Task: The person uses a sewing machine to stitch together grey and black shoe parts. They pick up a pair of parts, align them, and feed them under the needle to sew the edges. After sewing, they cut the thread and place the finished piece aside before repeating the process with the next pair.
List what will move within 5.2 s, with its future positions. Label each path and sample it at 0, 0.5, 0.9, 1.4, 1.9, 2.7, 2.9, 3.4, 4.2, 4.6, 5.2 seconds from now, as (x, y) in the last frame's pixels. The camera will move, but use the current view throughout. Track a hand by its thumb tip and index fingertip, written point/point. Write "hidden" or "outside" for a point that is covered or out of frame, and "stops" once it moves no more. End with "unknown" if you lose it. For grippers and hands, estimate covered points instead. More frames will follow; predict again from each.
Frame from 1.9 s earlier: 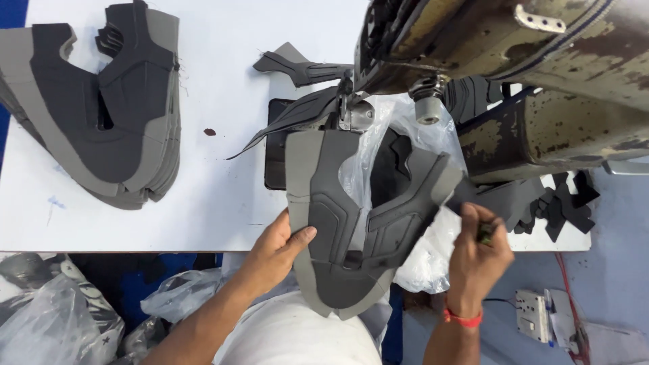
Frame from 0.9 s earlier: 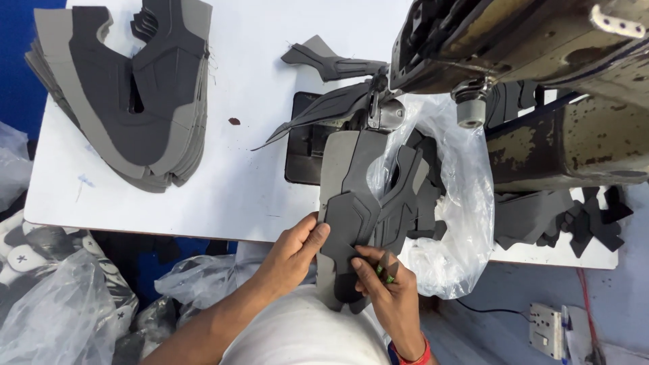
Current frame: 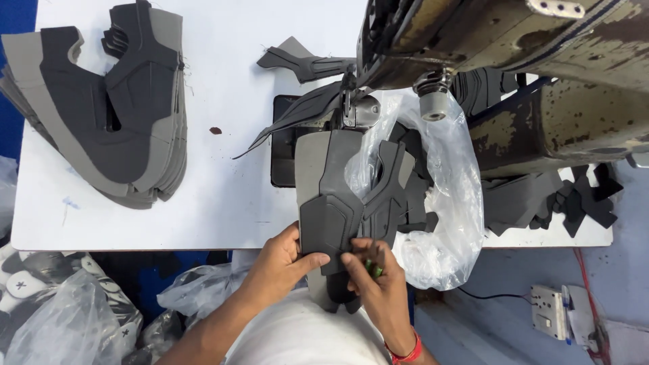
grey and black shoe upper: (360, 233) (360, 234) (349, 249) (375, 281) (375, 285) (360, 271) (358, 256) (358, 252) (361, 235) (364, 221) (362, 198)
black shoe side panel: (328, 229) (330, 227) (324, 228) (335, 227) (335, 225) (333, 225) (341, 230) (352, 238) (359, 237) (367, 221) (367, 200)
green-handled thread snips: (374, 264) (376, 261) (408, 257) (449, 271) (453, 278) (460, 260) (408, 268) (404, 268) (415, 268) (416, 260) (414, 248)
left hand: (325, 257)/(326, 232) (324, 257)/(324, 231) (333, 264)/(333, 255) (349, 269)/(345, 256) (348, 267)/(344, 251) (343, 261)/(340, 243) (349, 267)/(348, 246) (355, 275)/(352, 262) (345, 234)/(345, 217) (340, 192)/(340, 195) (346, 162)/(339, 172)
right hand: (347, 258)/(353, 245) (347, 262)/(353, 244) (377, 249)/(382, 237) (416, 262)/(426, 240) (418, 265)/(429, 250) (429, 246)/(438, 231) (376, 267)/(381, 241) (373, 269)/(376, 254) (377, 268)/(383, 252) (380, 262)/(392, 245) (377, 247)/(403, 210)

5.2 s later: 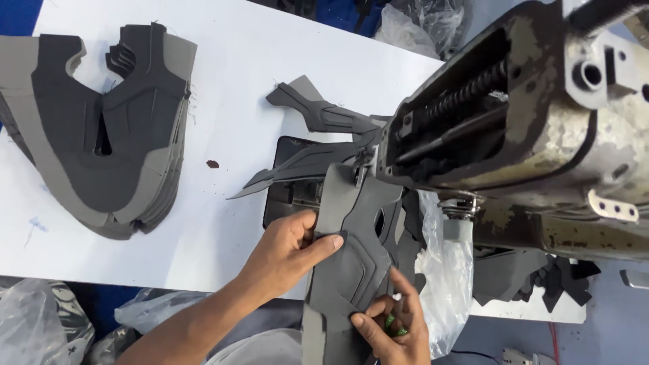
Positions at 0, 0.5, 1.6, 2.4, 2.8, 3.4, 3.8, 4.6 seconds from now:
grey and black shoe upper: (350, 269) (363, 237) (370, 206) (340, 190) (323, 196) (334, 192) (345, 184) (353, 200)
black shoe side panel: (355, 271) (366, 222) (368, 185) (363, 179) (358, 182) (363, 143) (367, 128) (370, 135)
green-handled thread snips: (396, 322) (414, 284) (425, 225) (395, 215) (402, 215) (409, 236) (365, 269) (380, 277)
left hand: (339, 240)/(330, 246) (352, 199)/(336, 207) (342, 201)/(334, 167) (353, 152)/(371, 147) (344, 194)/(351, 139) (355, 178)/(372, 127) (356, 165)/(369, 125) (361, 164)/(374, 135)
right hand: (358, 316)/(389, 276) (373, 279)/(407, 234) (380, 224)/(414, 183) (355, 205)/(381, 176) (365, 208)/(380, 179) (379, 217)/(385, 203) (365, 241)/(348, 232) (350, 252)/(353, 268)

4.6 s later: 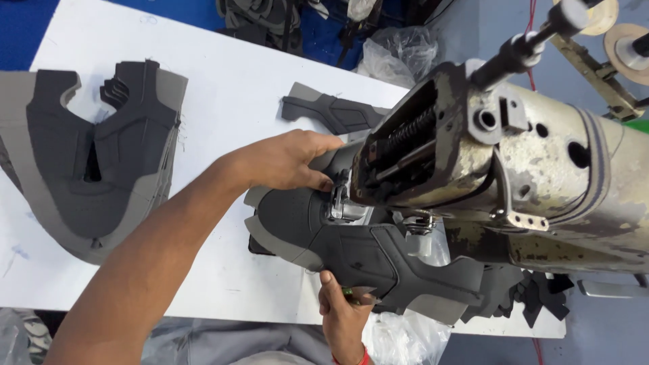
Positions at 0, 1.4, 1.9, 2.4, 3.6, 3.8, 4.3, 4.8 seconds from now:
grey and black shoe upper: (319, 223) (331, 203) (334, 212) (332, 222) (332, 222) (332, 222) (332, 222) (330, 202)
grey and black shoe upper: (343, 114) (343, 114) (343, 114) (241, 99) hidden hidden hidden hidden
black shoe side panel: (340, 162) (306, 148) (312, 157) (295, 179) (295, 179) (295, 179) (295, 179) (299, 170)
green-handled thread snips: (355, 295) hidden (421, 269) (344, 361) (255, 303) (269, 295) (388, 315) (376, 269)
left hand: (331, 190)/(344, 162) (328, 195)/(307, 153) (247, 150)/(257, 150) (247, 67)/(242, 45) (169, 287)/(146, 228) (135, 233)/(106, 186) (285, 225)/(287, 243) (323, 191)/(320, 191)
right hand: (326, 272)/(329, 287) (388, 214)/(395, 230) (413, 249)/(397, 253) (329, 351)/(321, 326) (211, 281)/(248, 269) (226, 283)/(256, 265) (369, 303)/(375, 286) (348, 253)/(373, 219)

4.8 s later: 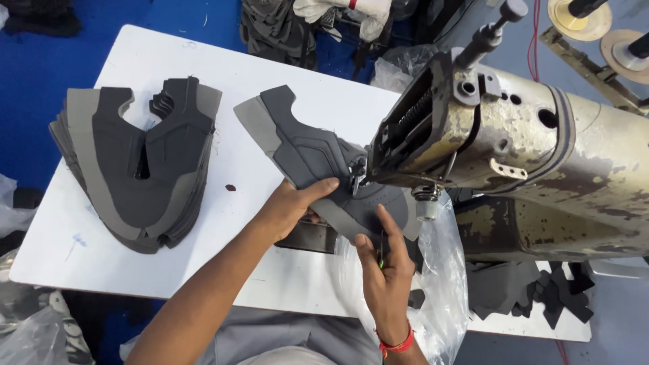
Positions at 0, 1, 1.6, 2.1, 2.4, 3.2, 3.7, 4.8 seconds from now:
grey and black shoe upper: (340, 188) (331, 186) (331, 183) (322, 179) (322, 169) (319, 182) stops
black shoe side panel: (312, 160) (307, 177) (309, 174) (305, 171) (313, 159) (317, 183) stops
black shoe side panel: hidden hidden hidden hidden hidden hidden (424, 247) (333, 329)
green-handled thread snips: (382, 253) (398, 241) (397, 239) (398, 231) (405, 215) (382, 275) (442, 286) (381, 331)
left hand: (334, 182)/(331, 185) (338, 197)/(338, 199) (338, 195)/(339, 193) (335, 190)/(336, 194) (339, 179)/(341, 185) (285, 255)/(280, 266) (298, 290)/(293, 288) (126, 185)/(57, 159)
right hand: (357, 239)/(379, 208) (374, 228)/(385, 206) (376, 228)/(387, 204) (378, 221)/(386, 200) (389, 208)/(391, 195) (369, 274)/(389, 255) (423, 268)/(432, 268) (355, 329)/(360, 305)

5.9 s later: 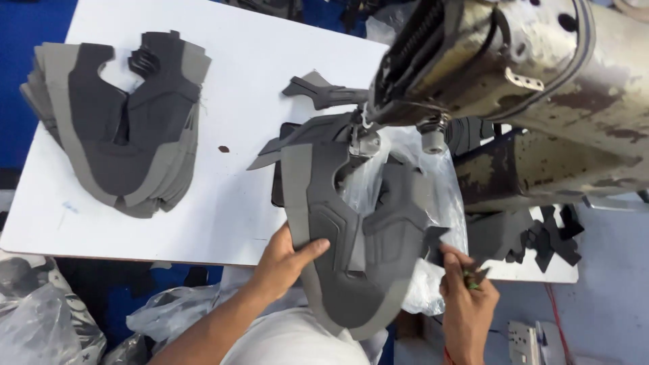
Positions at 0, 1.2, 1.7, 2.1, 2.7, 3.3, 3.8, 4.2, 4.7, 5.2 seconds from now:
grey and black shoe upper: (353, 279) (339, 249) (340, 263) (340, 265) (342, 265) (355, 278) (356, 274) (355, 271) (349, 269) (347, 259)
black shoe side panel: (436, 241) (324, 239) (322, 240) (322, 239) (326, 240) (321, 229) (321, 223) (319, 222) (317, 224) (339, 242)
green-handled thread snips: (473, 278) (360, 283) (382, 273) (373, 277) (374, 275) (415, 266) (424, 277) (424, 270) (407, 276) (390, 275)
left hand: (325, 245)/(327, 227) (322, 263)/(320, 246) (319, 268)/(320, 247) (320, 263)/(317, 241) (322, 265)/(321, 252) (334, 262)/(333, 253) (334, 255)/(329, 243) (332, 253)/(329, 240) (332, 255)/(330, 241) (345, 276)/(345, 262)
right hand: (448, 259)/(442, 252) (334, 276)/(335, 266) (362, 266)/(357, 252) (356, 277)/(349, 255) (346, 275)/(347, 261) (396, 265)/(390, 255) (389, 268)/(395, 254) (391, 265)/(394, 249) (383, 264)/(383, 245) (360, 276)/(369, 259)

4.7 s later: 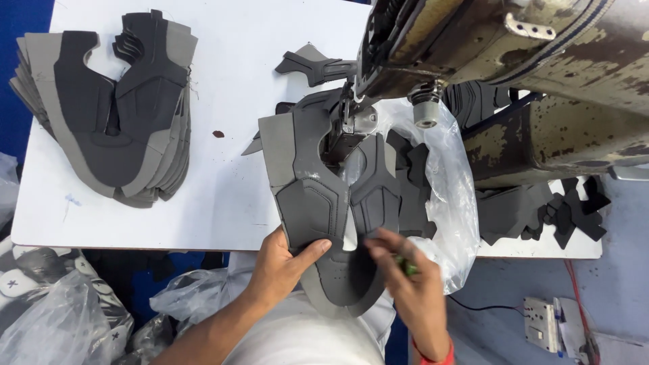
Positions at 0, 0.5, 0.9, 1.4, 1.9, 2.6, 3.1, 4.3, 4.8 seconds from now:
grey and black shoe upper: (345, 258) (343, 247) (365, 242) (365, 237) (357, 221) (350, 191) (355, 166) (364, 139) (336, 132)
black shoe side panel: (309, 213) (333, 230) (365, 235) (365, 232) (359, 216) (351, 177) (357, 147) (363, 121) (352, 121)
green-handled thread snips: (406, 263) (388, 262) (410, 281) (408, 275) (402, 264) (398, 234) (401, 193) (412, 139) (387, 142)
left hand: (326, 244)/(324, 230) (340, 266)/(340, 251) (357, 256)/(355, 231) (344, 213)/(317, 225) (339, 185)/(324, 195) (340, 147)/(314, 158) (344, 119)/(325, 127) (342, 116)/(326, 115) (342, 94)/(358, 96)
right hand: (380, 251)/(380, 231) (356, 264)/(366, 247) (376, 276)/(385, 260) (374, 273)/(395, 245) (368, 265)/(394, 230) (362, 229)/(399, 190) (365, 188)/(399, 151) (376, 143)/(386, 155) (349, 137)/(374, 114)

